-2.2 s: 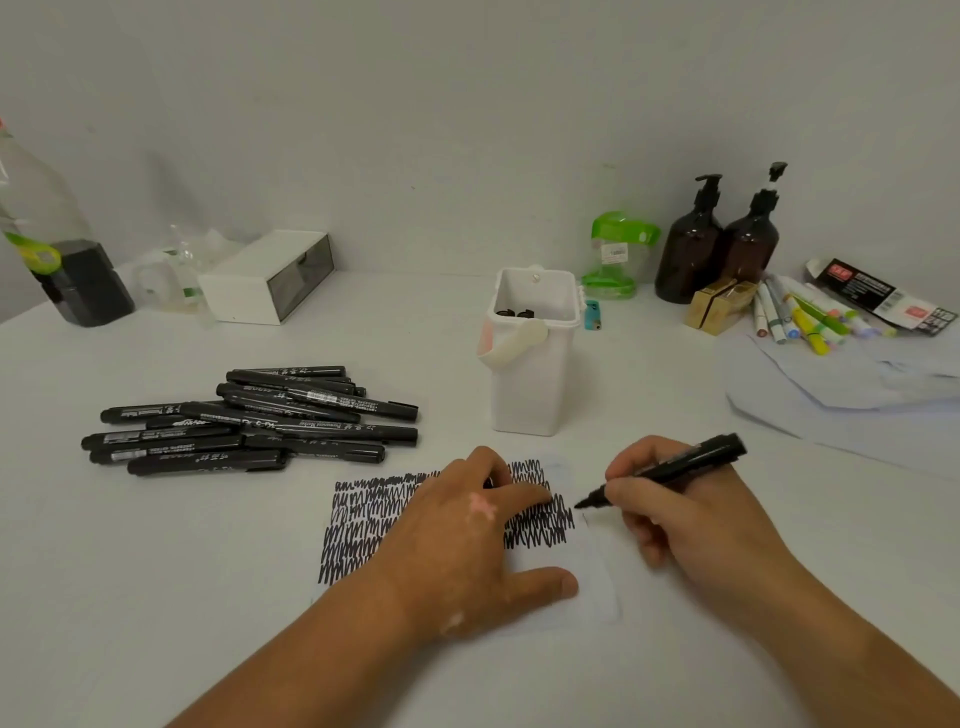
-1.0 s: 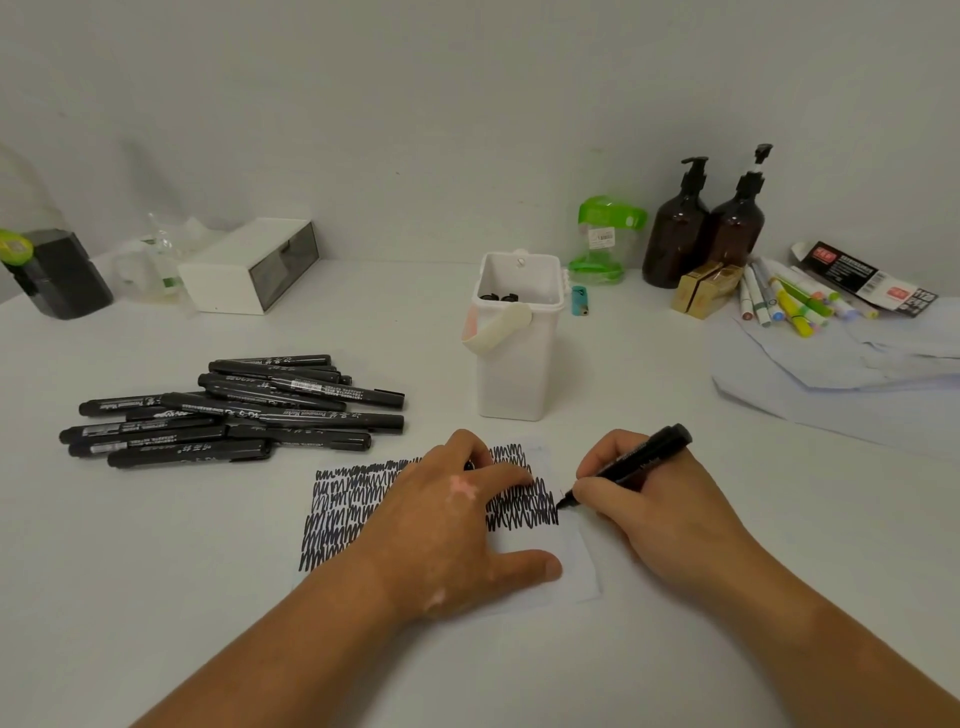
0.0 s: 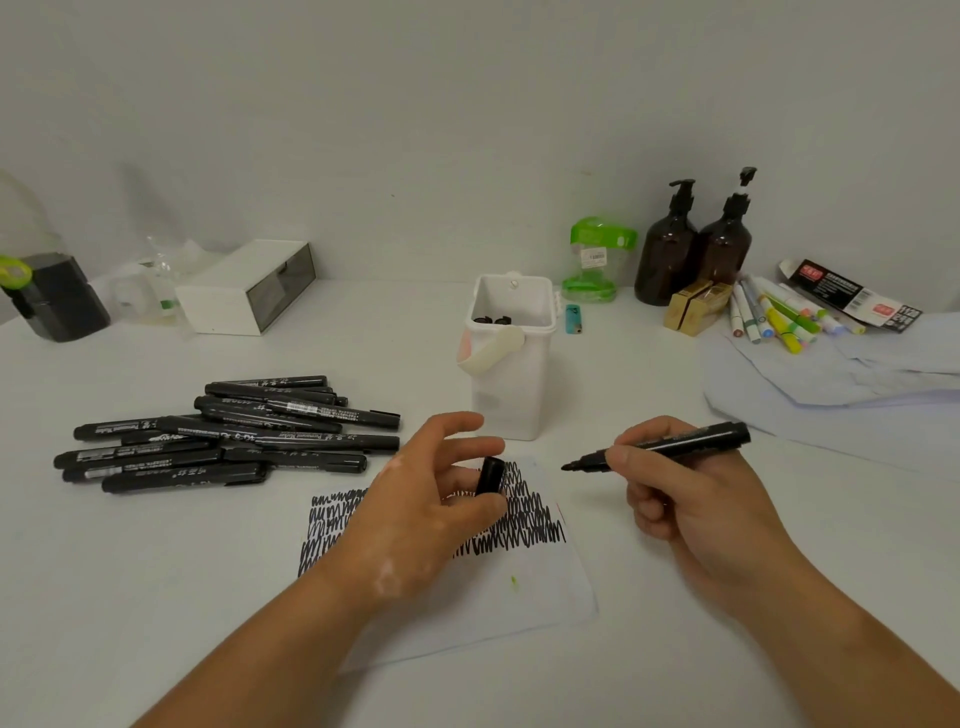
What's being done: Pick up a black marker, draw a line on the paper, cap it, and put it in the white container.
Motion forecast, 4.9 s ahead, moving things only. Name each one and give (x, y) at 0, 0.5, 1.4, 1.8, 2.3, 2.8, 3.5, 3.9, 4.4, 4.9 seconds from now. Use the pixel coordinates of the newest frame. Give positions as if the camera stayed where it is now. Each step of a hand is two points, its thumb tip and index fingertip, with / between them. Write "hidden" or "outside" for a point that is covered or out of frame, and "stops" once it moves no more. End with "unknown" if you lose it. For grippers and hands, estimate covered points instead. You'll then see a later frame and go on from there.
black marker: (660, 449) (634, 451) (559, 485) (559, 485) (555, 470) (498, 490) (640, 338) (551, 231) (524, 302) hidden
left hand: (495, 507)/(495, 432) (510, 496)/(525, 462) (508, 472)/(500, 492) (508, 471)/(498, 492) (527, 487)/(516, 470) (509, 465)/(524, 455) (487, 463)/(485, 452) (472, 459)/(474, 459) stops
right hand: (607, 458)/(619, 460) (628, 444)/(627, 454) (567, 496)/(569, 487) (571, 500)/(571, 491) (569, 484)/(586, 480) (543, 490)/(547, 496) (724, 306)/(716, 299) (563, 167)/(559, 169) (513, 310)/(505, 311) (489, 348)/(510, 327)

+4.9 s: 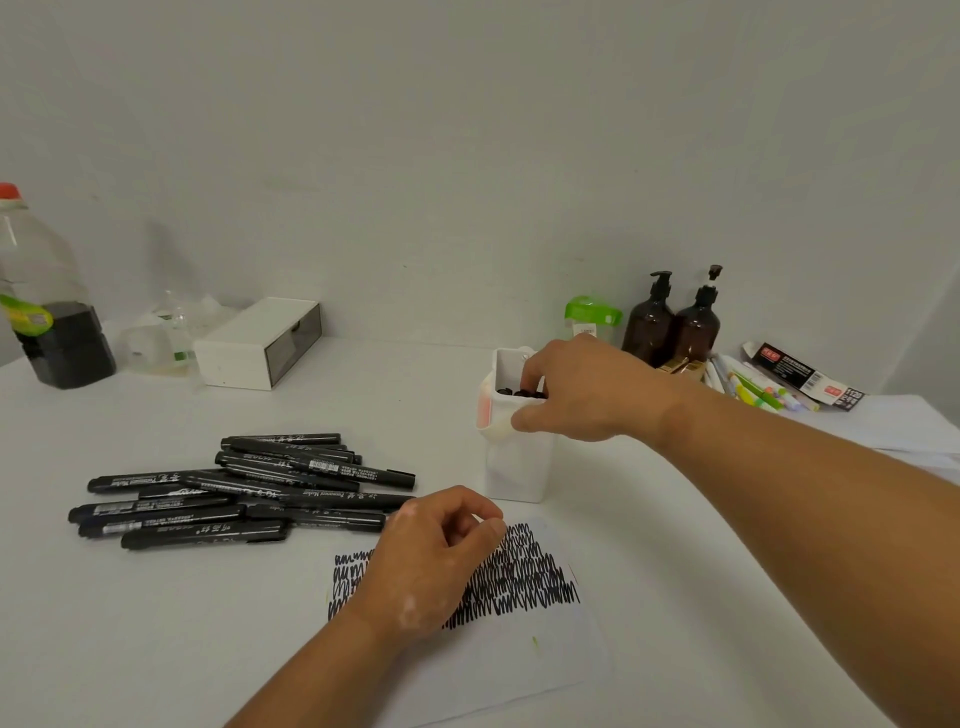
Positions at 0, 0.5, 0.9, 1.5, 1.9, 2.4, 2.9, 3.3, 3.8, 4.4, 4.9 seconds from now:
black marker: (318, 516) (318, 516) (318, 516) (352, 523) (407, 477) (440, 510) (506, 561) (529, 563) (548, 580) (605, 546) (540, 589)
scribbled sheet of paper: (463, 620) (463, 620) (463, 620) (463, 620) (469, 623) (571, 598) stops
left hand: (498, 518)/(501, 526) (494, 519)/(498, 525) (433, 520)/(454, 507) (367, 520)/(385, 502) (409, 480)/(421, 455) (417, 503)/(407, 459) (472, 573)/(484, 546) (509, 577)/(508, 576) (527, 599)/(521, 610) (467, 659)/(463, 563) (495, 675)/(480, 567)
right hand: (512, 417)/(527, 398) (605, 490)/(599, 486) (578, 567)/(575, 562) (582, 560)/(583, 560) (539, 645)/(530, 624) (617, 613)/(625, 596) (527, 569)/(529, 550) (517, 585)/(520, 563) (514, 598)/(520, 591) (578, 549)/(547, 542) (497, 610)/(490, 599)

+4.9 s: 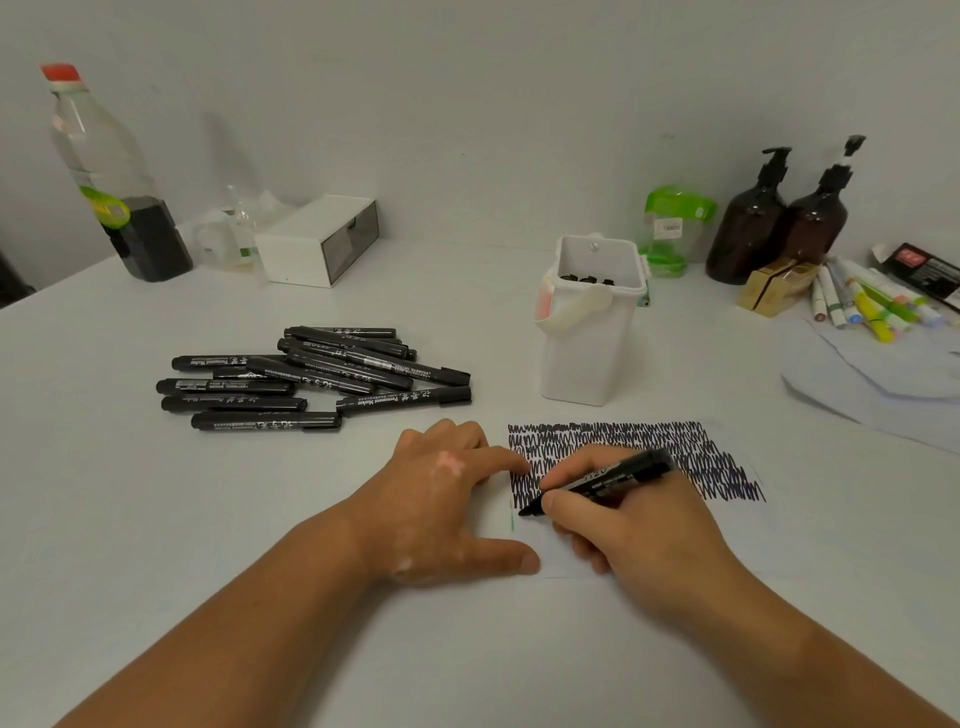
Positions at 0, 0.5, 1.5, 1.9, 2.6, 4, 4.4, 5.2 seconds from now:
black marker: (595, 483) (596, 482) (656, 441) (680, 426) (606, 453) (576, 437) (537, 450) (753, 297)
left hand: (542, 559)/(531, 460) (542, 561)/(533, 461) (487, 463)/(503, 424) (491, 458)/(485, 428) (527, 470)/(538, 448) (543, 456)/(523, 429) (538, 433)/(556, 425) (499, 442)/(504, 422)
right hand: (547, 500)/(540, 488) (547, 498)/(547, 489) (593, 452)/(607, 456) (642, 420)/(640, 427) (604, 462)/(586, 436) (601, 465)/(594, 453) (539, 503)/(546, 489) (839, 304)/(833, 284)

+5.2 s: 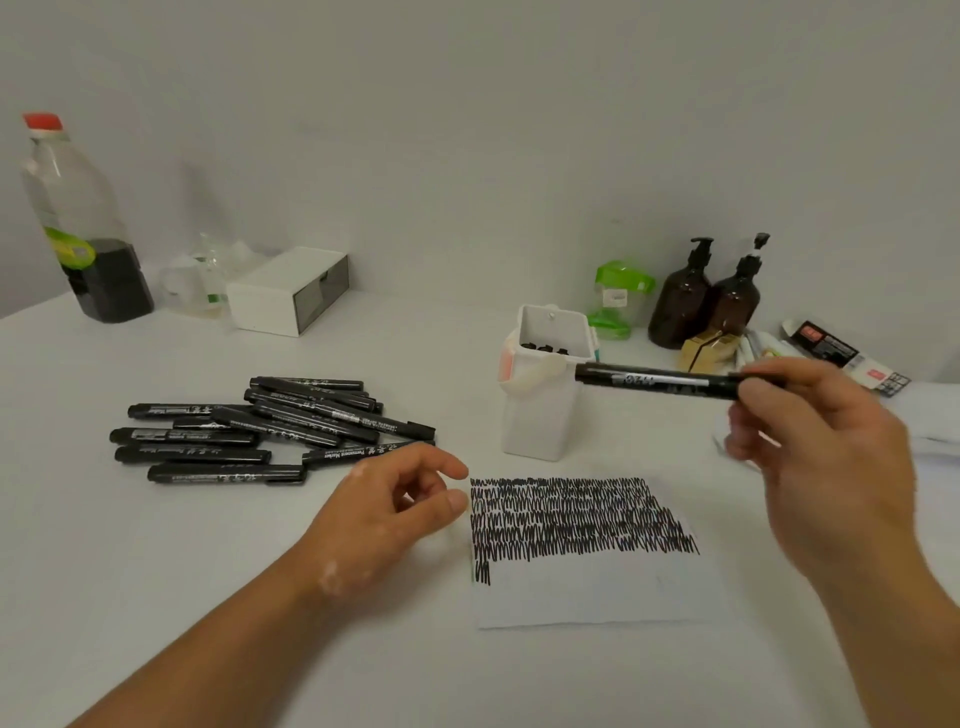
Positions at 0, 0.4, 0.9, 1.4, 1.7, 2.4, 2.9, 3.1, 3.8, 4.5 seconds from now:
black marker: (675, 383) (619, 271) (578, 337) hidden hidden hidden hidden hidden hidden hidden
black marker: (365, 452) (365, 452) (365, 452) (365, 452) (365, 452) (365, 452) (387, 465) (416, 455) (540, 488) (565, 500)
left hand: (465, 499)/(469, 479) (460, 499)/(465, 478) (464, 499)/(468, 479) (465, 496)/(467, 484) (459, 495)/(463, 479) (396, 468)/(412, 450) (406, 457)/(416, 441) (426, 451)/(437, 433) (489, 486)/(493, 450) (540, 519)/(532, 522)
right hand: (743, 387)/(738, 371) (632, 232)/(631, 228) (584, 334)/(585, 349) (579, 333)/(604, 360) (618, 324)/(605, 337) (564, 518)/(561, 527) (574, 514)/(576, 525) (570, 514)/(571, 527) (552, 502)/(556, 498) (543, 500)/(538, 509)

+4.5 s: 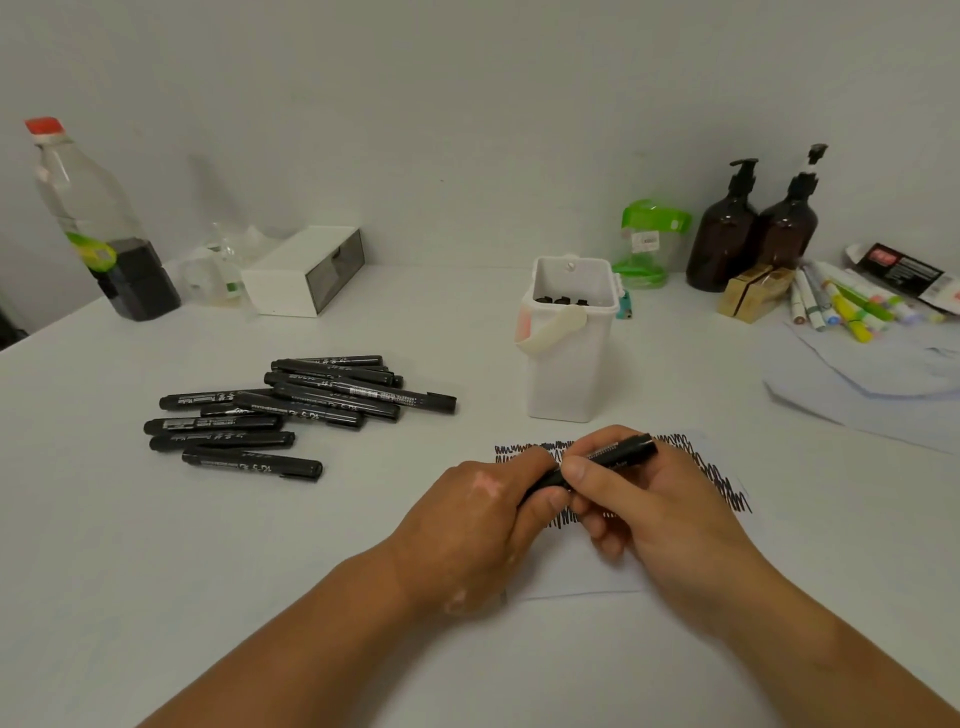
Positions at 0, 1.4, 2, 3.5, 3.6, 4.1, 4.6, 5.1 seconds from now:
black marker: (588, 464) (596, 494) (588, 496) (655, 432) (656, 434) (593, 448) (568, 459) (551, 436)
left hand: (565, 485)/(558, 489) (541, 589)/(534, 476) (538, 589)/(533, 478) (480, 467)/(485, 413) (493, 465)/(494, 421) (511, 454)/(534, 443) (509, 430)/(503, 458) (526, 444)/(535, 417)
right hand: (566, 465)/(562, 475) (551, 515)/(547, 507) (543, 513)/(542, 498) (614, 436)/(611, 428) (652, 421)/(620, 418) (607, 452)/(599, 443) (566, 463)/(586, 471) (582, 456)/(585, 458)

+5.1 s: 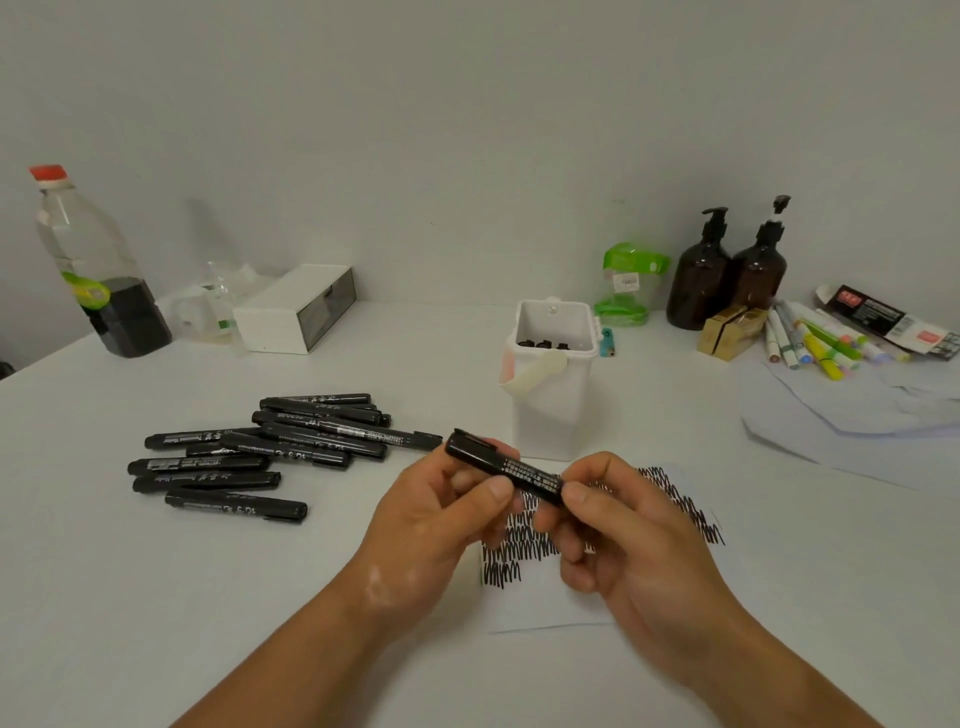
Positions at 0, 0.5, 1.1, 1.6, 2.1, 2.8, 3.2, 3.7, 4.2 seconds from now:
black marker: (533, 479) (514, 468) (622, 357) (546, 282) (526, 337) hidden hidden hidden hidden
black marker: (379, 434) (379, 434) (379, 434) (379, 434) (379, 434) (379, 434) (379, 434) (399, 441) (475, 433)
left hand: (508, 488)/(516, 460) (507, 487)/(518, 473) (468, 462)/(482, 461) (464, 465)/(473, 465) (460, 457)/(468, 458) (458, 461)/(464, 461) (424, 471)/(441, 466) (411, 439)/(428, 433) (470, 411)/(487, 377)
right hand: (562, 500)/(564, 502) (558, 496)/(554, 474) (695, 321)/(684, 301) (547, 239)/(546, 243) (517, 308)/(547, 331) (544, 266)/(571, 312) (579, 492)/(591, 511) (588, 504)/(598, 515) (584, 503)/(592, 506)

